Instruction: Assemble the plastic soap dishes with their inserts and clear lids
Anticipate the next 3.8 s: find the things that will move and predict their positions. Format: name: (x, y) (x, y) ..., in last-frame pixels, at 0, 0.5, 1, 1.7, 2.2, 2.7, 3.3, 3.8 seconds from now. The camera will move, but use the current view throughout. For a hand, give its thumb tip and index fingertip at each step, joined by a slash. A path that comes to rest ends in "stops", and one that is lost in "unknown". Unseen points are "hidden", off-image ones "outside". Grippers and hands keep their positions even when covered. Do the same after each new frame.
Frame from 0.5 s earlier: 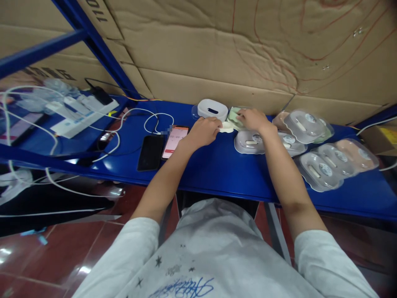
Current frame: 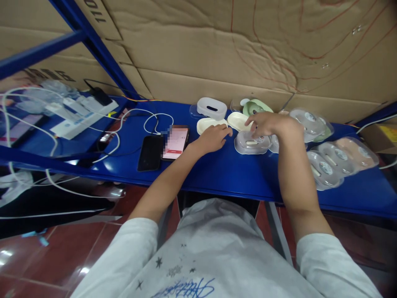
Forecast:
cream soap dish base: (210, 126) (210, 127) (210, 127) (210, 127) (210, 127) (200, 128) (204, 127) (204, 127)
grey soap dish insert: (251, 143) (251, 134) (249, 129) (246, 122) (243, 123) (244, 129) (249, 110) (246, 135)
cream soap dish base: hidden hidden (251, 143) (244, 132) (242, 133) (241, 134) (240, 134) hidden
clear plastic lid: (254, 140) (254, 129) (256, 135) (259, 146) stops
grey soap dish insert: (307, 124) (307, 124) (307, 124) (307, 124) (307, 124) (307, 124) (307, 124) (293, 112)
left hand: (223, 140)/(230, 137) (241, 148)/(238, 148) (241, 148)/(251, 132) (237, 130)/(235, 124) (234, 130)/(233, 124) (231, 128)/(230, 126) (239, 148)/(232, 147) (243, 138)/(244, 132)
right hand: (253, 138)/(245, 127) (239, 132)/(235, 116) (246, 122)/(240, 124) (239, 114)/(230, 119) (236, 116)/(227, 120) (230, 119)/(238, 129) (260, 95)/(255, 90) (284, 124)/(297, 96)

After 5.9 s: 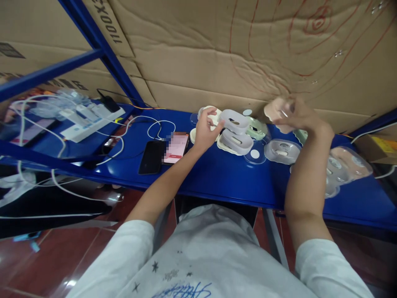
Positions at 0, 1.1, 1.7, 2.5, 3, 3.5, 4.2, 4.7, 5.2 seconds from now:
grey soap dish insert: (234, 121) (235, 130) stops
cream soap dish base: (215, 118) hidden (201, 141) stops
pink soap dish insert: (279, 113) (211, 108) (233, 110) (236, 115) (236, 115) (231, 118) hidden hidden (209, 110)
cream soap dish base: hidden (213, 119) (208, 111) (209, 117) (204, 116) (204, 116) (204, 116) hidden hidden
grey soap dish insert: (282, 151) (282, 151) (282, 151) (281, 148) (277, 149) (280, 145) (229, 113) (220, 108) (229, 115)
cream soap dish base: hidden hidden hidden hidden hidden hidden (227, 122) (219, 116) (206, 116)
clear plastic lid: (284, 148) (284, 148) (284, 148) (280, 142) (251, 108) (269, 130) stops
left hand: (225, 122)/(217, 108) (215, 114)/(205, 98) (216, 121)/(195, 105) (223, 122)/(215, 106) (228, 132)/(230, 117) (229, 136)/(233, 120) (233, 128)/(224, 103) (222, 118)/(212, 97) (206, 115)/(189, 100)
right hand: (267, 122)/(278, 95) (220, 113)/(218, 115) (238, 107)/(235, 105) (279, 152)/(274, 131) (245, 118)/(246, 86) (282, 155)/(278, 145) (237, 125)/(236, 120) (225, 112)/(226, 109) (231, 119)/(227, 110)

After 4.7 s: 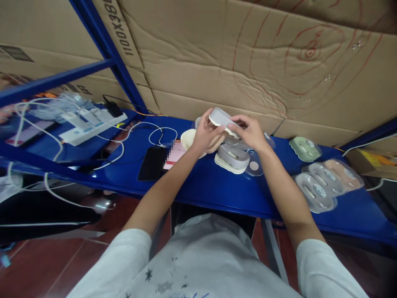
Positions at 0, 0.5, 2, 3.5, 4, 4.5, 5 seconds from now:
cream soap dish base: (189, 139) (189, 139) (189, 128) (185, 130) stops
grey soap dish insert: (223, 119) (230, 126) (234, 128) stops
cream soap dish base: (221, 127) (207, 126) (204, 139) stops
grey soap dish insert: (315, 192) (315, 192) (301, 187) (249, 175) (268, 138) stops
cream soap dish base: hidden hidden hidden (236, 190) (240, 187) (270, 129) (281, 139)
clear plastic lid: (319, 190) (319, 190) (303, 185) (285, 158) stops
left hand: (225, 128)/(215, 109) (208, 124)/(193, 110) (191, 134)/(194, 123) (237, 196)/(227, 165) (236, 197)/(226, 174) (233, 190)/(227, 173) (237, 196)/(239, 189)
right hand: (228, 123)/(228, 121) (232, 129)/(228, 121) (293, 195)/(304, 179) (260, 180)/(255, 170) (264, 164)/(260, 152) (263, 141)/(269, 131) (295, 148)/(304, 141)

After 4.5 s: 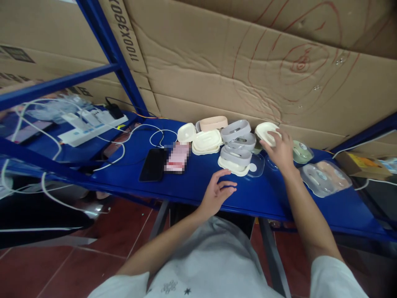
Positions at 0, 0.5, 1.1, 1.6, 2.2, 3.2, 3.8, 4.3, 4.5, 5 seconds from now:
cream soap dish base: (267, 132) (280, 142) stops
green soap dish insert: (302, 152) (295, 149) (285, 128) (243, 115) (221, 115) (238, 124) (254, 116) (264, 156) stops
cream soap dish base: hidden hidden hidden (237, 130) (224, 127) (234, 137) (234, 133) (228, 125) (234, 116) (238, 127)
clear plastic lid: (304, 149) (298, 147) (290, 124) (257, 105) (258, 116) hidden hidden hidden hidden hidden
left hand: (234, 189)/(228, 173) (238, 195)/(240, 188) (248, 168)/(240, 144) (243, 134)/(225, 115) (229, 124)/(215, 117) (240, 142)/(225, 118) (237, 140)/(224, 116) (225, 126)/(215, 114) (225, 124)/(214, 111) (246, 158)/(250, 143)
right hand: (261, 143)/(266, 134) (290, 150)/(298, 145) (285, 137)/(291, 123) (257, 113)/(250, 106) (256, 118)/(258, 111) (260, 112)/(253, 115) (254, 118)/(253, 117) (234, 132)/(228, 125) (242, 126)/(236, 121) (268, 122)/(266, 112)

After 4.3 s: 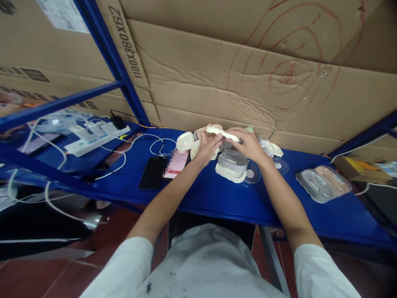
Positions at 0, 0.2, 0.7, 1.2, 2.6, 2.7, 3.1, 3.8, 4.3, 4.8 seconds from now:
cream soap dish base: (223, 133) (230, 124) (226, 134) stops
grey soap dish insert: (315, 185) (315, 185) (315, 185) hidden (229, 136) (231, 134) (252, 125) (252, 129) (252, 133) (252, 133)
cream soap dish base: hidden hidden hidden hidden (225, 143) (227, 142) (229, 136) (233, 129) (227, 131) (227, 131)
pink soap dish insert: (334, 180) (334, 180) (334, 180) (334, 180) (334, 180) (334, 180) (334, 180) (334, 180) (334, 180) (321, 182)
left hand: (220, 134)/(211, 123) (220, 132)/(210, 120) (242, 164)/(245, 149) (248, 173)/(254, 163) (227, 140)/(216, 126) (227, 141)/(216, 126) (226, 140)/(215, 126) (224, 139)/(211, 122) (230, 150)/(231, 139) (236, 156)/(241, 150)
right hand: (229, 140)/(223, 133) (237, 133)/(231, 129) (261, 129)/(258, 119) unknown

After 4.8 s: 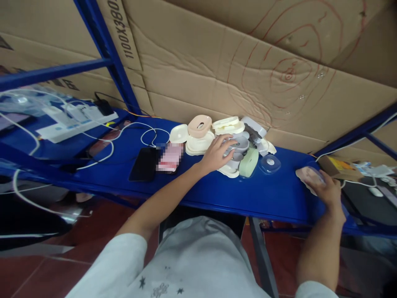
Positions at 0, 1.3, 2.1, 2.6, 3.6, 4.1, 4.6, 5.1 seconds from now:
cream soap dish base: (229, 171) (229, 171) (229, 171) (229, 171) (226, 168) (215, 178) (221, 196) (218, 199)
green soap dish insert: (249, 162) (249, 162) (249, 162) (249, 162) (251, 159) (255, 165) (235, 183) (219, 186)
pink soap dish insert: (311, 178) (210, 117) (237, 112) (241, 117) stops
cream soap dish base: hidden (211, 127) (206, 118) (218, 118) (246, 114) stops
left hand: (234, 150)/(239, 144) (202, 117)/(195, 111) (206, 120)/(191, 110) (201, 119)/(200, 109) (222, 183)/(227, 178) (212, 191)/(215, 187) (212, 202)/(215, 190) (212, 202)/(218, 193)
right hand: (306, 178)/(312, 172) (217, 125)/(214, 110) (242, 112)/(242, 113) (222, 121)/(218, 118) (241, 179)/(245, 163) (259, 193)/(252, 187) (238, 204)/(234, 191) (239, 191)/(237, 177)

